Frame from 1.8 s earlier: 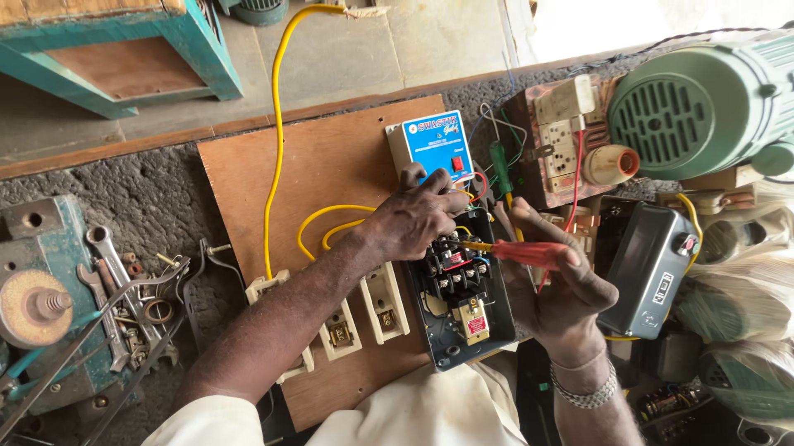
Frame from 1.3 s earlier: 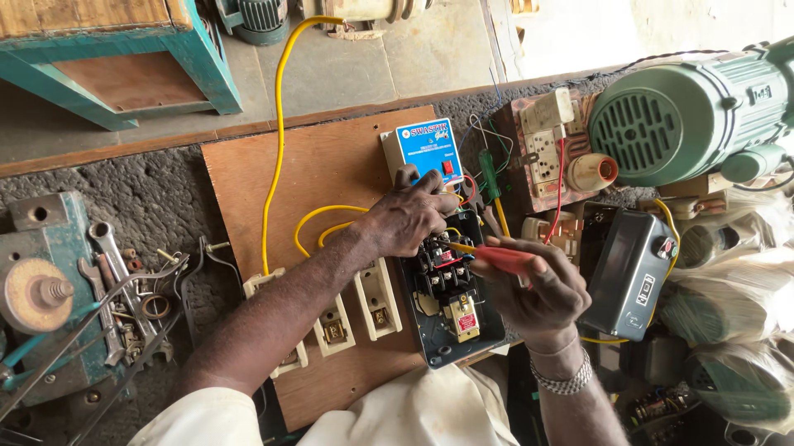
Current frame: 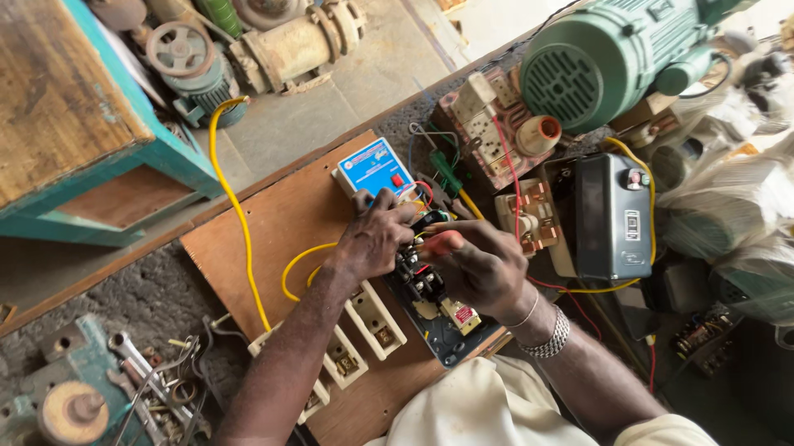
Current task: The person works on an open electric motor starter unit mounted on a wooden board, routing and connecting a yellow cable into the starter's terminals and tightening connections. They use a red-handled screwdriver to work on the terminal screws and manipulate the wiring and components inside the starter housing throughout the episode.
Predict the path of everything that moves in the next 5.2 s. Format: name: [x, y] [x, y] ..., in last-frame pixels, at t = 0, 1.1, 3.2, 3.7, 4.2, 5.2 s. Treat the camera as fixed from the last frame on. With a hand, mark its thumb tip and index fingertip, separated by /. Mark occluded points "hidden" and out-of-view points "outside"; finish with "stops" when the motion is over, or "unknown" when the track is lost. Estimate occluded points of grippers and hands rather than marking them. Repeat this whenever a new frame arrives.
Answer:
red-handled screwdriver: [434, 245] [427, 248] hidden hidden [364, 288] [421, 240]
left hand: [391, 239]/[404, 245] [383, 237]/[396, 243] [366, 269]/[366, 265] [362, 263]/[366, 263] [368, 258]/[375, 251] [383, 235]/[386, 238]
right hand: [432, 249]/[438, 225] [416, 249]/[420, 235] unknown

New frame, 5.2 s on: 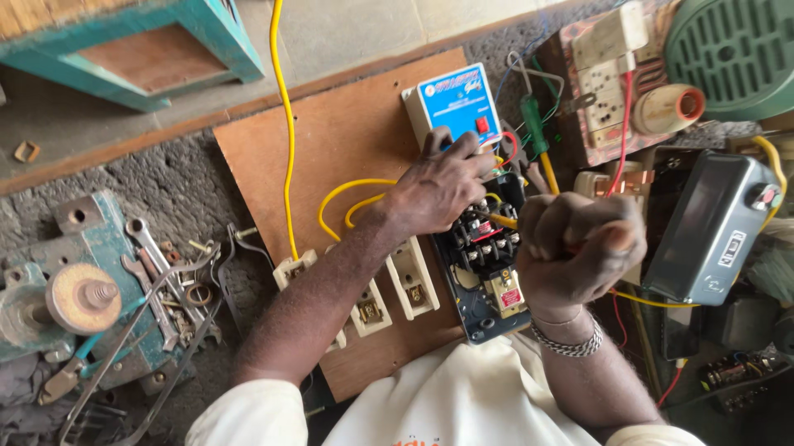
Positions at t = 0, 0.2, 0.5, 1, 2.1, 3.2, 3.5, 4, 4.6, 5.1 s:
red-handled screwdriver: [533, 230] [594, 235] [585, 228] [519, 170] stops
looped yellow cable: [351, 185] [351, 185] [351, 185] [379, 183] [382, 194] [372, 192] [360, 195] [340, 217] [345, 223] [378, 208]
short yellow cable: [366, 202] [366, 202] [366, 202] [366, 202] [366, 202] [366, 202] [366, 202] [356, 211] [356, 216] [393, 203]
left hand: [461, 196]/[463, 201] [468, 193]/[472, 196] [475, 185]/[480, 193] [436, 180]/[448, 181] [396, 167]/[393, 158] [385, 153]/[386, 143] [367, 125]/[359, 113] [313, 219]/[331, 212] [319, 217]/[328, 217] [355, 184]/[365, 186]
right hand: [624, 245]/[577, 243] [741, 268]/[679, 251] [587, 141]/[587, 148] [495, 203]/[492, 183] [462, 244]/[456, 211] [441, 253]/[454, 223] [517, 183]/[525, 138] [368, 276]/[368, 228] [347, 284]/[371, 249] [346, 288]/[376, 260]

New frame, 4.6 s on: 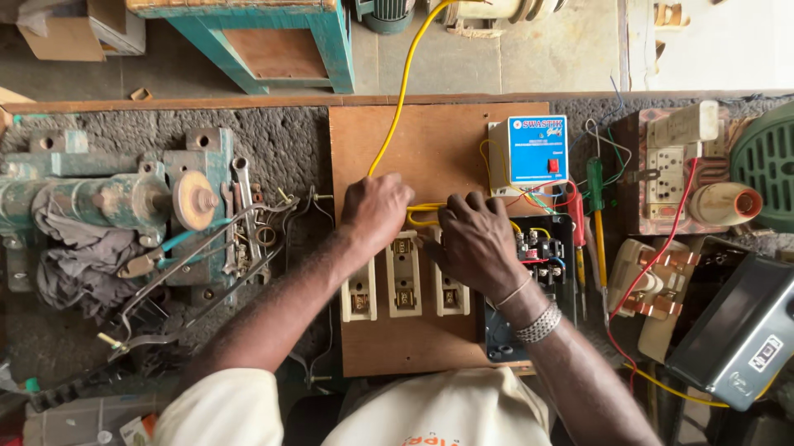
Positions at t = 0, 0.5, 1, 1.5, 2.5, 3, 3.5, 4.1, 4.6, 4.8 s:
green-handled screwdriver: [597, 211] [597, 211] [597, 211] [597, 211] [597, 211] [597, 211] [597, 211] [603, 196] [699, 213] [670, 198]
looped yellow cable: [419, 206] [449, 204] [452, 201] [457, 196] [458, 203] [411, 201] [419, 200] stops
short yellow cable: [422, 209] [464, 206] [465, 203] [468, 199] [476, 208] [483, 208] [459, 205] [432, 202] stops
left hand: [399, 194]/[407, 197] [438, 176]/[445, 181] [441, 193]/[469, 191] [467, 188]/[479, 184] [474, 182]/[483, 190] [482, 193]/[500, 199] [507, 209]/[516, 203] [503, 231]/[523, 216] [515, 213]/[550, 213] [520, 208]/[548, 213]
right hand: [418, 244]/[445, 223] [413, 250]/[442, 238] [537, 228]/[546, 194] [517, 227]/[510, 164] [529, 257]/[510, 187] [527, 262]/[518, 187] [604, 222]/[617, 210] [601, 188]/[624, 186] [704, 190]/outside [684, 167]/[763, 122]

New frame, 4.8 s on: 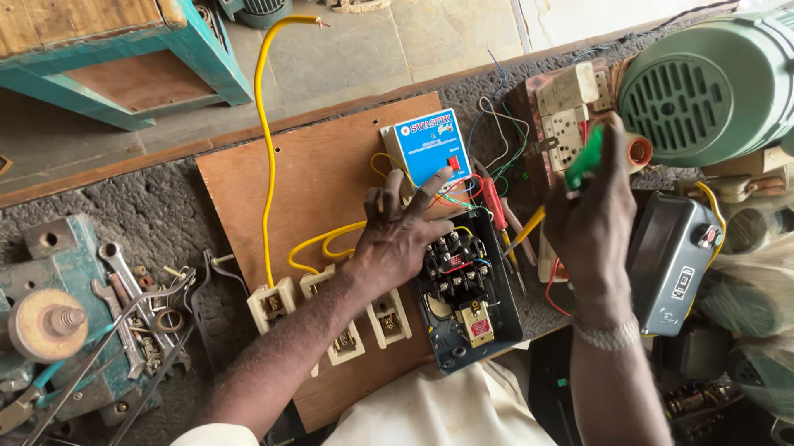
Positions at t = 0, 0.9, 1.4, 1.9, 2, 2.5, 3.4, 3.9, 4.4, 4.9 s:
red-handled screwdriver: [500, 223] [517, 188] [524, 260] [510, 257] [506, 257] [494, 251] [499, 256] [488, 247] stops
green-handled screwdriver: [558, 196] [513, 181] stops
left hand: [421, 235]/[451, 232] [430, 244]/[441, 235] [428, 240]/[442, 231] [427, 239]/[443, 227] [426, 239]/[443, 228] [424, 239]/[443, 226] [484, 262]/[478, 237] [466, 261]/[479, 231] [465, 252]/[476, 235] [468, 259]/[471, 240]
right hand: [559, 172]/[616, 123] [508, 200]/[524, 180] [524, 266]/[591, 268] [502, 257]/[563, 257] [500, 257]/[563, 256] [554, 263]/[533, 268] [475, 267]/[488, 239] [466, 258]/[474, 233] [464, 255]/[470, 233] [458, 255]/[464, 231]

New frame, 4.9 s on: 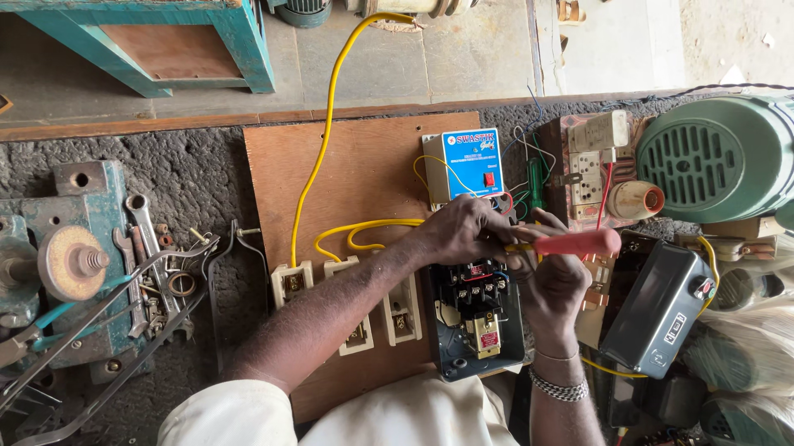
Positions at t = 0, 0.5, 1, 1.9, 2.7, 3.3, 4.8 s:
red-handled screwdriver: [543, 245] [540, 251] [541, 254] [507, 209] stops
long yellow cable: [329, 124] [329, 124] [329, 124] [324, 104] [349, 186] [365, 159] [340, 173]
left hand: [510, 264]/[516, 246] [506, 268]/[506, 247] [506, 265]/[508, 248] [346, 103]/[348, 85] [396, 210]/[396, 202] [404, 176]/[406, 171] [435, 206]/[432, 206]
right hand: [509, 256]/[521, 233] [504, 261]/[519, 239] [507, 256]/[516, 235] [558, 237]/[564, 221] [484, 277]/[479, 260] [492, 235]/[487, 220] [460, 266]/[467, 238]

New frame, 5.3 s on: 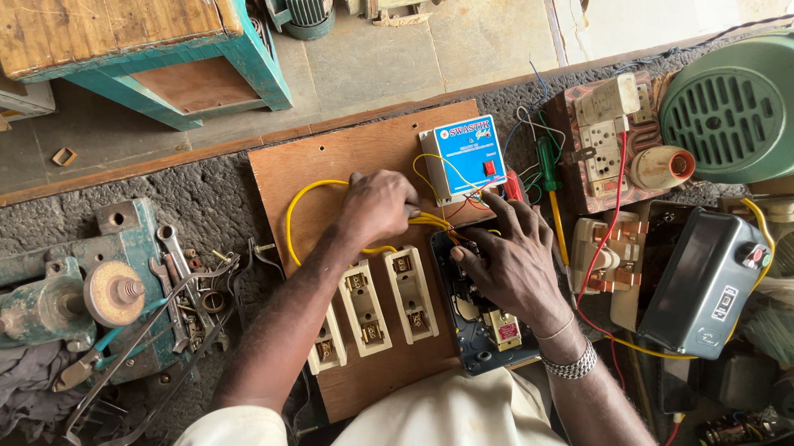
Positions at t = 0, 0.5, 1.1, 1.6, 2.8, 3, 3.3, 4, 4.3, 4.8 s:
long yellow cable: [337, 182] [341, 180] [349, 177] [354, 177] [348, 179] [350, 179] [354, 178] [349, 183] stops
left hand: [411, 214]/[413, 210] [397, 211]/[423, 214] [417, 202]/[418, 212] [409, 203]/[422, 211] [419, 204]/[438, 212] [419, 199]/[446, 213] [422, 204]/[445, 222] [421, 214]/[442, 218] [426, 218]/[443, 220] [420, 215]/[421, 218]
right hand: [456, 255]/[464, 233] [455, 255]/[464, 232] [458, 255]/[467, 232] [462, 256]/[473, 232] [453, 257]/[459, 234] [454, 255]/[460, 233] [459, 256]/[465, 234] [480, 228]/[475, 224] [478, 230]/[472, 224] [483, 236]/[478, 225]

